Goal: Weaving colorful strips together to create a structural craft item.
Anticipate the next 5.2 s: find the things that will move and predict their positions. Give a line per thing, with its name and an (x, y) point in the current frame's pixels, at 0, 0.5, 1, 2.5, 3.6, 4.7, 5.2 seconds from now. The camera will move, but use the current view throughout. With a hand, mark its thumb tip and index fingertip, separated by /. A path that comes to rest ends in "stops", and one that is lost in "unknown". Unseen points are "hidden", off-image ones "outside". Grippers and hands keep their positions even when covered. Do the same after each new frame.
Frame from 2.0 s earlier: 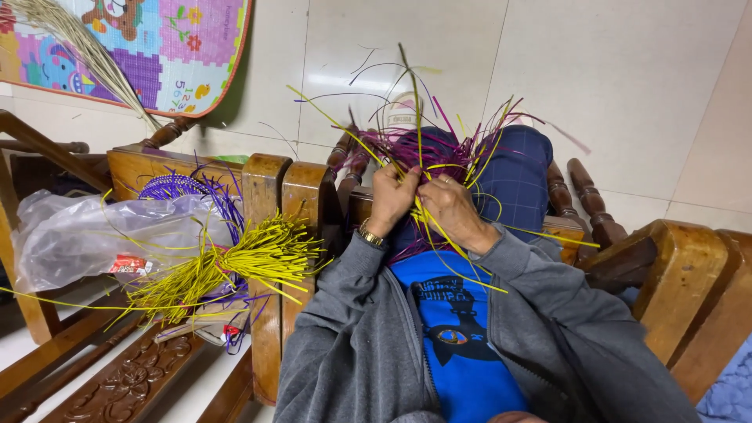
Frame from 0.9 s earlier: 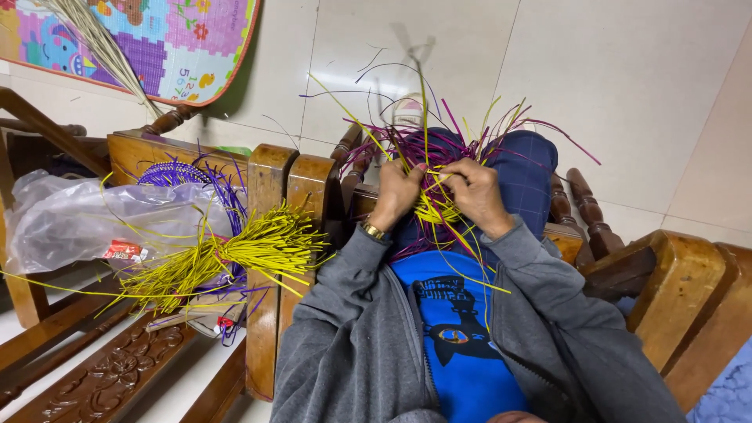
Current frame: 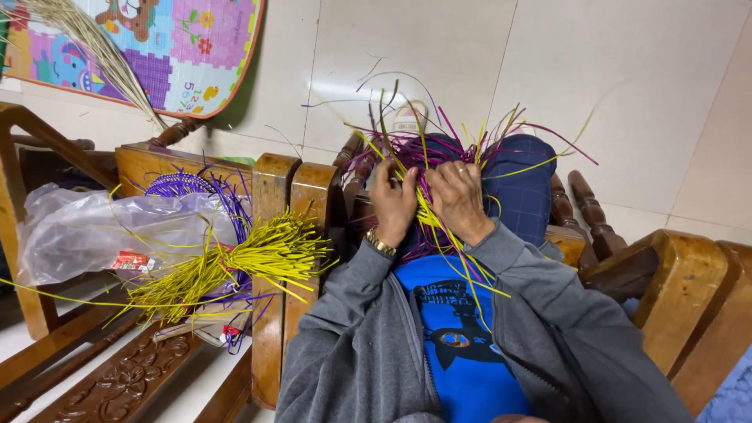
left hand: (413, 169)/(399, 161) (408, 166)/(413, 160) (409, 163)/(412, 165) (425, 177)/(429, 175) (422, 179)/(424, 182) (428, 181)/(430, 183) (427, 175)/(431, 180)
right hand: (434, 179)/(429, 178) (436, 182)/(432, 182) (432, 179)/(432, 178) (433, 175)/(421, 164) (468, 151)/(454, 160) (438, 177)/(430, 171) (438, 186)/(429, 183)

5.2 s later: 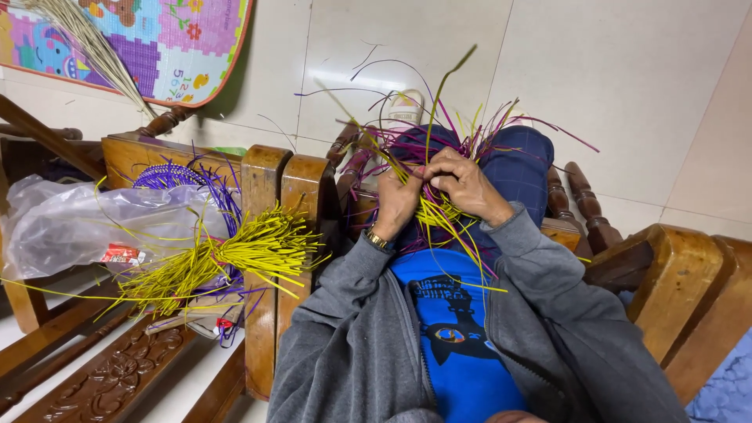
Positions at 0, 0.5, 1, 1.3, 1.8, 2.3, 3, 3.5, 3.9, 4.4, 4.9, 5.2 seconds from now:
purple and yellow woven piece: (435, 186) (433, 183) (440, 185) (431, 188) (430, 190) (431, 190) (420, 191) (422, 191) (423, 192) (423, 188) stops
left hand: (421, 169)/(426, 174) (421, 180)/(424, 180) (415, 171)/(413, 184) (408, 174)/(412, 181) (403, 182)/(407, 187) (406, 182)/(410, 189) (396, 192)/(403, 190) (401, 191)/(407, 189) (401, 188)/(406, 185) (400, 182)/(404, 179) (407, 183)/(411, 183) (407, 178)/(410, 178)
right hand: (432, 180)/(424, 178) (434, 177)/(418, 168) (480, 88)/(471, 50) (428, 167)/(416, 157) (425, 178)/(422, 172) (432, 171)/(427, 166) (400, 193)/(386, 183) (414, 201)/(394, 196) (406, 191)/(395, 183) (399, 178)/(406, 176) (406, 177)/(403, 172) (420, 190)/(410, 194)

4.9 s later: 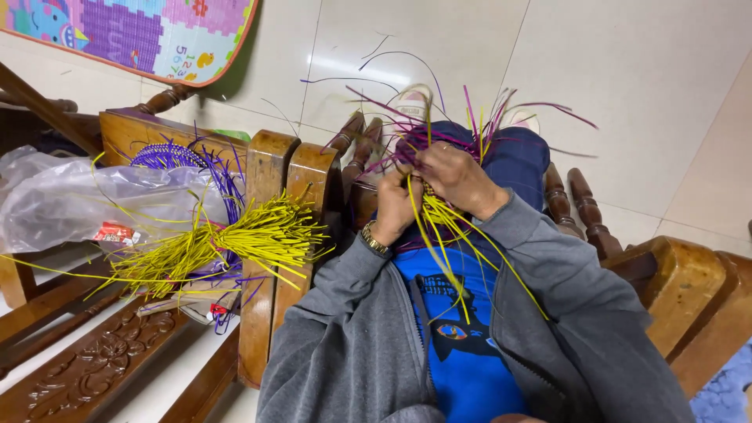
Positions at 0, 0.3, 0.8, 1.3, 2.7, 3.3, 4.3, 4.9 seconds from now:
right hand: (418, 170)/(415, 164) (431, 184)/(420, 187) (420, 182)/(424, 175) (430, 193)/(425, 192) (419, 228)/(433, 214) (422, 227)/(439, 219) (431, 184)/(436, 182) (409, 141)/(412, 143)

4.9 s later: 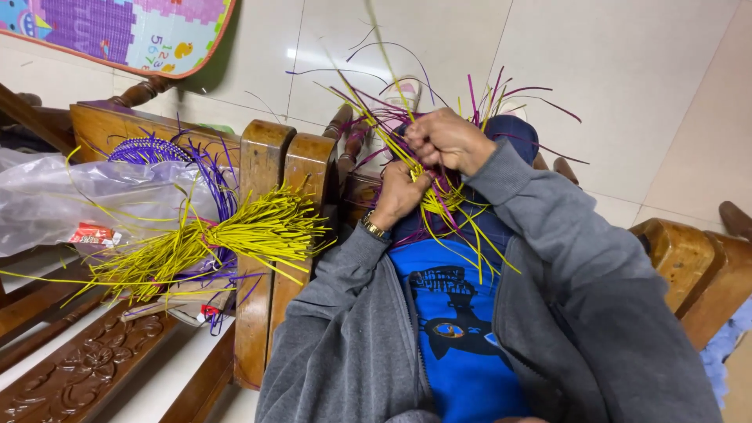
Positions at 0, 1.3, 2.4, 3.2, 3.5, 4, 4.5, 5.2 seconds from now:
purple and yellow woven piece: (437, 186) (437, 165) (440, 138) (439, 149) (434, 154) (444, 163) stops
single yellow strip: hidden hidden hidden hidden hidden (455, 272) (549, 271) (509, 305)
left hand: (426, 175)/(426, 176) (425, 166)/(425, 169) (391, 157)/(384, 164) (416, 226)/(408, 217) (400, 245)/(400, 245) (417, 305)/(417, 296) (452, 320)/(461, 323) (467, 348)/(476, 354)
right hand: (408, 131)/(412, 133) (409, 234)/(402, 228) (261, 227)/(259, 222) (269, 219)/(269, 212) (282, 203)/(284, 204) (514, 248)/(509, 244) (642, 328)/(648, 335) (526, 287)/(514, 280)

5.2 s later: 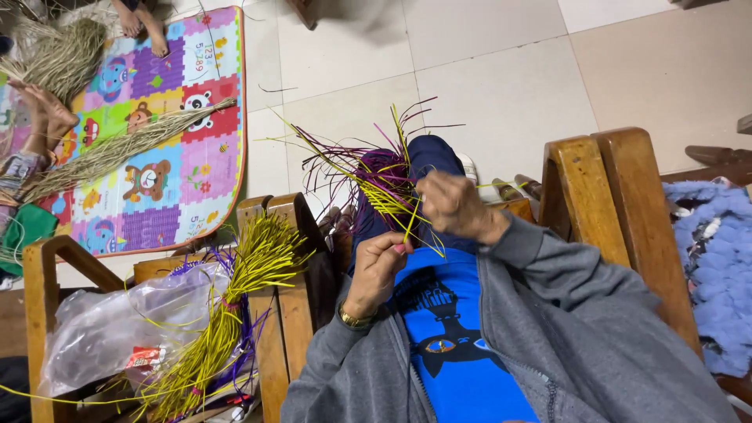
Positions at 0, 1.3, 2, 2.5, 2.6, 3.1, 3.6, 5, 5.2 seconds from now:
single yellow strip: (419, 206) (423, 209) (392, 179) (378, 166) (377, 163) (376, 133) (366, 160) hidden hidden
left hand: (402, 247)/(414, 252) (388, 259)/(400, 262) (362, 191)/(364, 186) (375, 163)/(376, 165) (366, 158)/(371, 163) (334, 149)/(340, 153) (357, 175)/(353, 175) (365, 175)/(371, 173) (367, 176)/(373, 177)
right hand: (428, 191)/(422, 193) (442, 188)/(436, 190) (420, 158)/(417, 154) (386, 168)/(387, 165) (387, 163)/(389, 159) (422, 126)/(424, 121) (374, 157)/(378, 155) (367, 157)/(372, 153) (371, 159)/(378, 162)

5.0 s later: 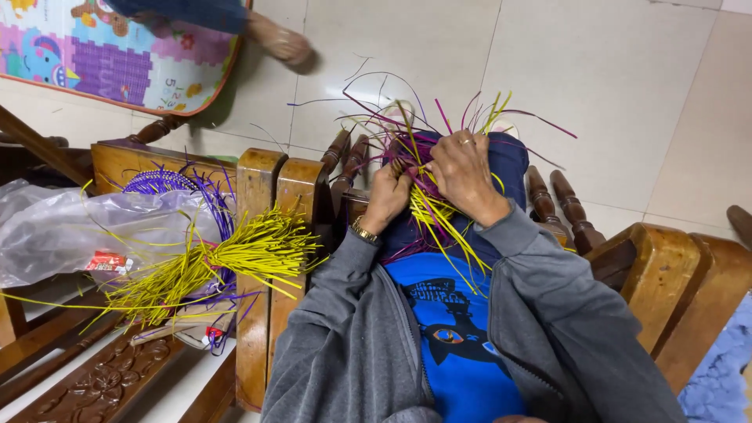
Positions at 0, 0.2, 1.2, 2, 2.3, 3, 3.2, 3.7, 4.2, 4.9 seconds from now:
left hand: (411, 172)/(418, 171) (411, 169)/(417, 173) (409, 171)/(407, 169) (412, 174)/(416, 177) (415, 174)/(417, 177) (416, 177)/(414, 163) (416, 177)/(412, 159) (402, 171)/(406, 164) (400, 167)/(400, 175) (417, 174)/(418, 172)
right hand: (426, 166)/(434, 161) (430, 169)/(436, 175) (409, 191)/(393, 179) (546, 133)/(552, 119) (421, 202)/(414, 194) (422, 181)/(418, 177) (417, 181)/(415, 179) (420, 177)/(421, 178) (420, 177)/(423, 176) (434, 163)/(441, 157)

